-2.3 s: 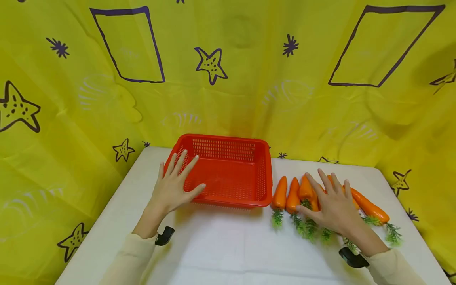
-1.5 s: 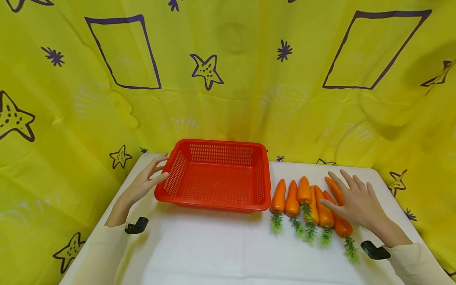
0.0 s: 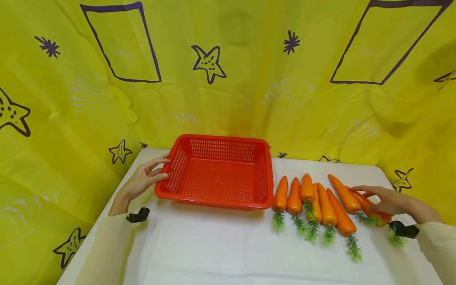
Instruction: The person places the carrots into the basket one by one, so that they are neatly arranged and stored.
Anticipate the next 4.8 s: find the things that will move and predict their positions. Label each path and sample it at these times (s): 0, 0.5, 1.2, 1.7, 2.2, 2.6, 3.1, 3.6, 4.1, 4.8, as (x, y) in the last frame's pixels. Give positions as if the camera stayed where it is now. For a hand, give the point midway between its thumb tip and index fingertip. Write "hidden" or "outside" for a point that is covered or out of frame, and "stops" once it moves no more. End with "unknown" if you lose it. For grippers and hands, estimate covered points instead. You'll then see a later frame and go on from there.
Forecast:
orange toy carrot with green leaves: (372, 208) (372, 205) (372, 199) (365, 181) (354, 167) (325, 156) (268, 151) (225, 157) (205, 165) (192, 173)

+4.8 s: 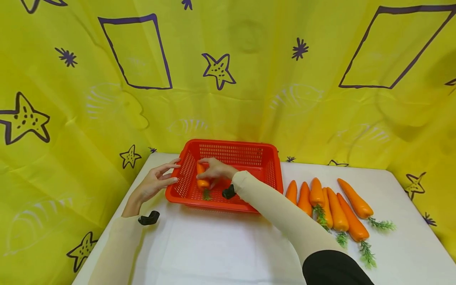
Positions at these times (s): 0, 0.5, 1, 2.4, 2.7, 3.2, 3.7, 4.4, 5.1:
right hand: (199, 171) (196, 173) (196, 173) (292, 152) (330, 158) (359, 166) (367, 173) (359, 194) (356, 195)

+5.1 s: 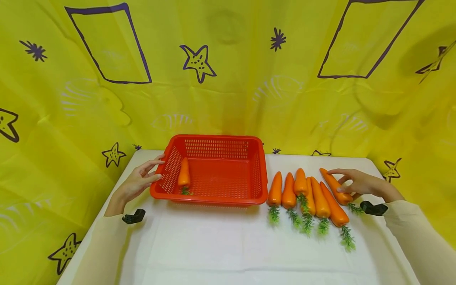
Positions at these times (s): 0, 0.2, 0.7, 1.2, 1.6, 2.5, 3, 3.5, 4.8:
orange toy carrot with green leaves: (336, 188) (336, 188) (337, 188) (342, 187) (349, 174) (322, 153) (271, 146) (227, 156) (192, 176)
right hand: (337, 183) (337, 184) (335, 184) (340, 184) (349, 169) (323, 149) (270, 141) (225, 151) (190, 172)

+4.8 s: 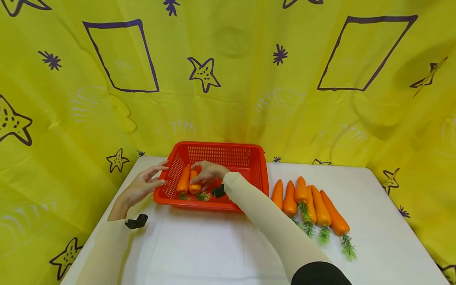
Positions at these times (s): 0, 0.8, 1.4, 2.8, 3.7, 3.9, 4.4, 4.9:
right hand: (192, 177) (193, 177) (201, 170) (281, 156) (335, 173) (337, 179) (335, 198) (332, 206)

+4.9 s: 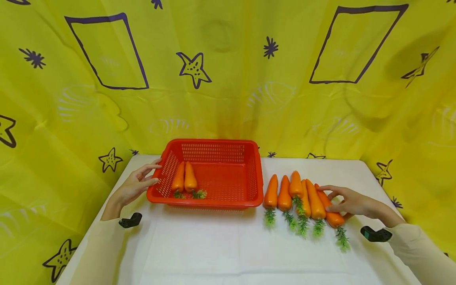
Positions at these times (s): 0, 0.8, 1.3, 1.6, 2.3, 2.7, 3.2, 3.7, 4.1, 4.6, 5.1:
orange toy carrot with green leaves: (331, 208) (330, 208) (331, 208) (337, 205) (342, 185) (330, 176) (298, 163) (255, 153) (226, 156) (204, 168) (200, 176)
right hand: (326, 200) (326, 200) (326, 200) (332, 197) (339, 176) (329, 169) (296, 157) (252, 145) (222, 150) (202, 162) (197, 169)

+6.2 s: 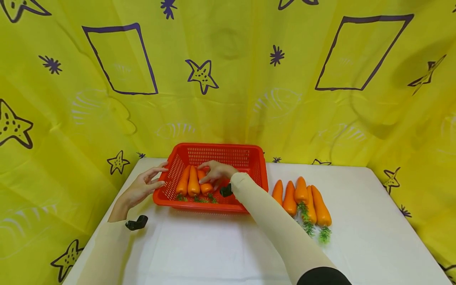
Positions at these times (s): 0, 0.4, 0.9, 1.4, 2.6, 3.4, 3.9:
right hand: (201, 177) (202, 176) (207, 173) (220, 169) (293, 174) (320, 183) (322, 192)

